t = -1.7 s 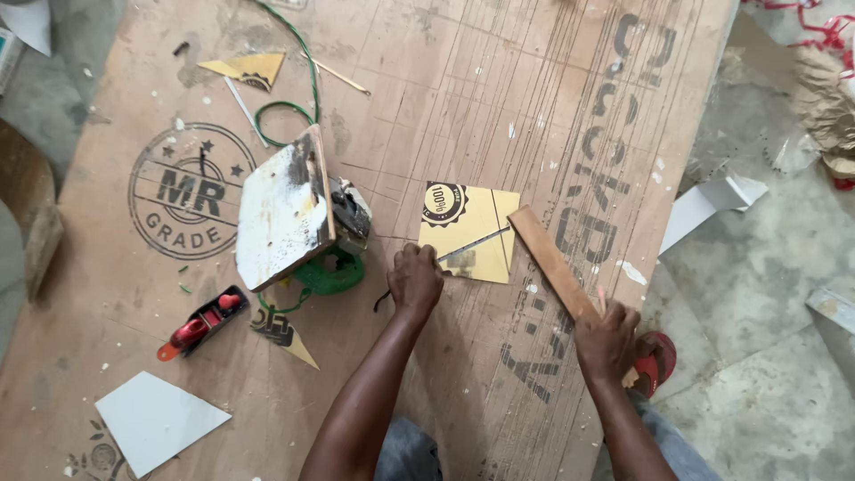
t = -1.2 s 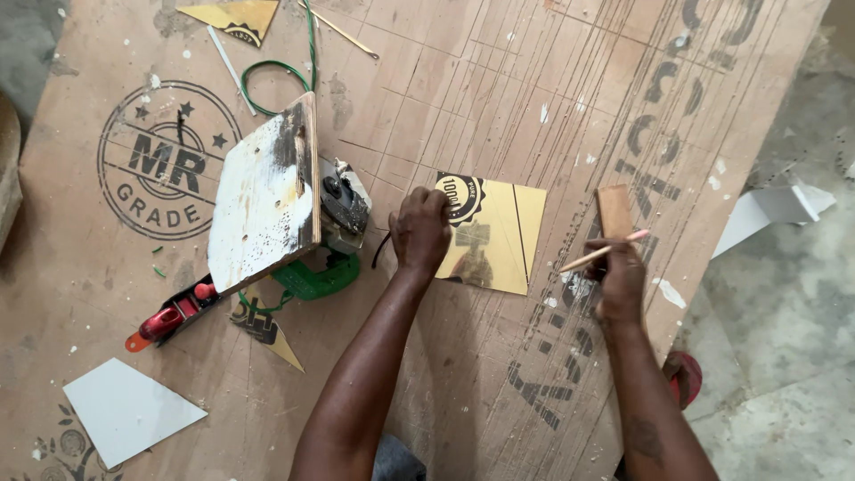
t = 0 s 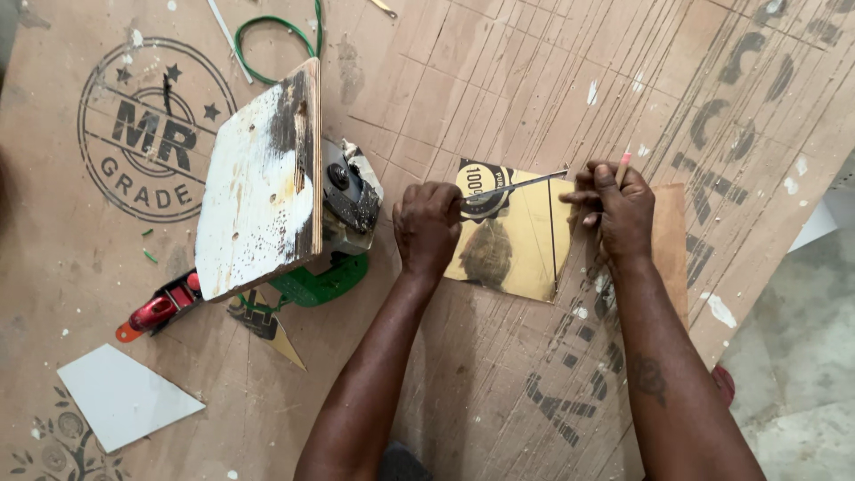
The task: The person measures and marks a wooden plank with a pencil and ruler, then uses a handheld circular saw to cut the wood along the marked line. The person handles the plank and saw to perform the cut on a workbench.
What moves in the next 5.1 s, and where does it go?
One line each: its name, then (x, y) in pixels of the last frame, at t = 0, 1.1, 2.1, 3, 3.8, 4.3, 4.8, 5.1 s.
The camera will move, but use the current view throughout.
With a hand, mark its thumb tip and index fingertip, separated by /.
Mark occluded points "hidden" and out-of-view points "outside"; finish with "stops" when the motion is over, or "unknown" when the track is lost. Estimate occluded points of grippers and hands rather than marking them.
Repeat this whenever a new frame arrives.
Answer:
blue tape measure: (489, 194) (498, 176) (498, 176) (494, 179) stops
pencil with pink end: (621, 171) (610, 181) (586, 186) (552, 186) stops
left hand: (460, 207)/(457, 201) (463, 185)/(458, 186) stops
right hand: (603, 168)/(591, 168) (607, 167)/(594, 187) (546, 181)/(551, 179) (519, 185)/(522, 182) (517, 187)/(520, 184) stops

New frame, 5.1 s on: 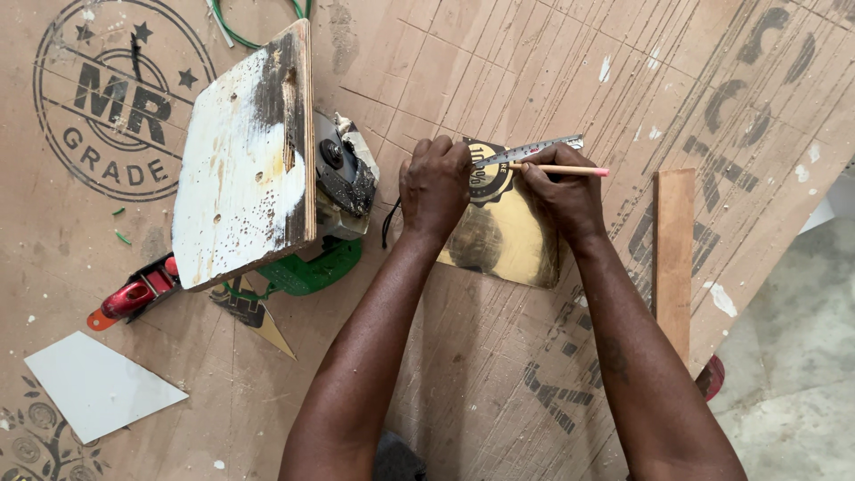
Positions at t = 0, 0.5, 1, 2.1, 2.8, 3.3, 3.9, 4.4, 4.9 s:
blue tape measure: (500, 158) (500, 158) (500, 159) (500, 281) (507, 226) (506, 220) (509, 220) (509, 220) (506, 234)
pencil with pink end: (560, 168) (560, 169) (560, 169) (583, 336) (537, 294) stops
left hand: (467, 162)/(460, 167) (466, 162)/(460, 169) (465, 163)/(461, 169) (474, 278)/(469, 283) (477, 222)/(472, 228) (476, 219)/(473, 226) (480, 221)/(474, 227) (480, 221)/(474, 229) (479, 233)/(474, 242)
right hand: (523, 165)/(527, 165) (524, 167)/(527, 166) (524, 167)/(528, 166) (563, 317)/(578, 292) (520, 292)/(536, 260) (513, 292)/(533, 265) stops

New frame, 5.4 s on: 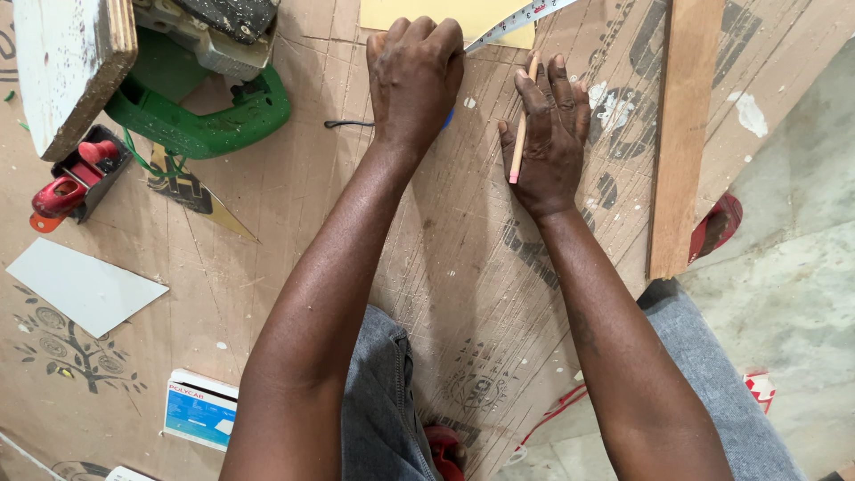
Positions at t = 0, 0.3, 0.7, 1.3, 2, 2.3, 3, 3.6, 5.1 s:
blue tape measure: (486, 39) (484, 40) (481, 42) (475, 42) (466, 44) (467, 45) (467, 44) (471, 39) (477, 24)
pencil with pink end: (522, 126) (520, 126) (521, 126) (589, 119) (566, 45) (565, 45) (565, 45) (566, 43) (634, 160)
right hand: (497, 122)/(521, 79) (497, 122)/(521, 79) (499, 123)/(520, 81) (554, 85)/(555, 65) (522, 41)/(529, 40) (521, 40)/(528, 39) (520, 39)/(527, 43) (522, 41)/(527, 44) (616, 117)/(620, 97)

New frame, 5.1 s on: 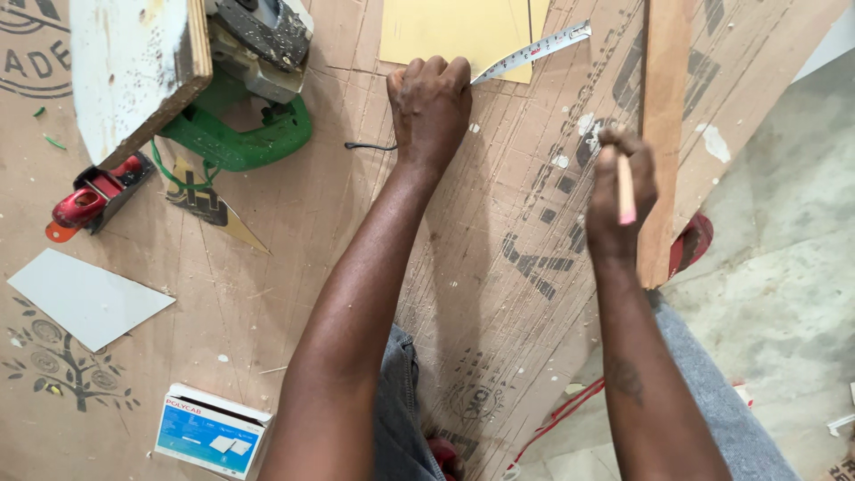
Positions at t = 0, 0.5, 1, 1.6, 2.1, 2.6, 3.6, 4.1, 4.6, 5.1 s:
blue tape measure: (494, 69) (443, 197) (427, 287) stops
pencil with pink end: (625, 184) (557, 210) (467, 242) (497, 267) stops
wooden straightedge strip: (664, 127) (664, 127) (664, 127) (664, 127) (686, 111) outside outside stops
left hand: (460, 74)/(457, 90) (446, 139)/(445, 148) (442, 246)/(435, 234) (201, 247)/(173, 228) (385, 172)/(379, 146) outside outside outside outside outside
right hand: (609, 148)/(611, 131) (545, 208)/(556, 168) (476, 269)/(474, 222) (556, 228)/(592, 196) (656, 213)/(704, 206) (475, 131)/(520, 108) (489, 129)/(531, 83) (488, 127)/(532, 80) (484, 127)/(528, 80) (477, 131)/(524, 85)

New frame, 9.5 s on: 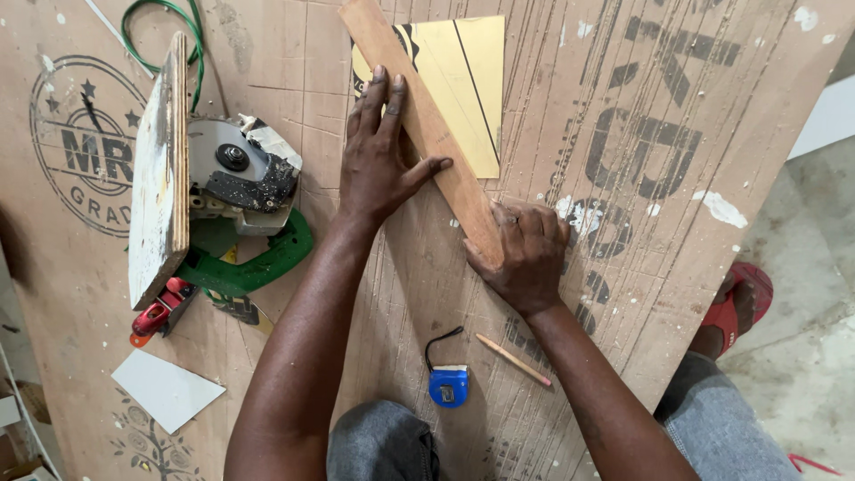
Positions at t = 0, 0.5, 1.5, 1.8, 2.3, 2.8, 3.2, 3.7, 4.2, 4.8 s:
wooden straightedge strip: (425, 126) (424, 98) (452, 125) (451, 105) (477, 190) (461, 134) (466, 140) (484, 136) stops
green circular saw with white base plate: (202, 182) (202, 182) (186, 178) (164, 162) outside outside (772, 55) (804, 79) stops
green power cord: (187, 19) (187, 19) (187, 19) (187, 19) (187, 19) (187, 19) (187, 19) (369, 81) (387, 300) (435, 373)
left hand: (452, 166)/(396, 77) (460, 171)/(404, 75) (471, 161)/(415, 64) (473, 149)/(414, 58) (461, 155)/(397, 60) (474, 161)/(414, 56) (482, 165)/(415, 60) (419, 185)/(344, 144) (267, 287)/(264, 283) (409, 394)/(399, 379)
right hand: (469, 245)/(498, 206) (425, 219)/(419, 204) (255, 281)/(261, 254) (197, 194)/(190, 161) outside (789, 93)/outside (727, 183)/(785, 141) (474, 274)/(484, 222) (655, 417)/(629, 401) (644, 375)/(638, 364)

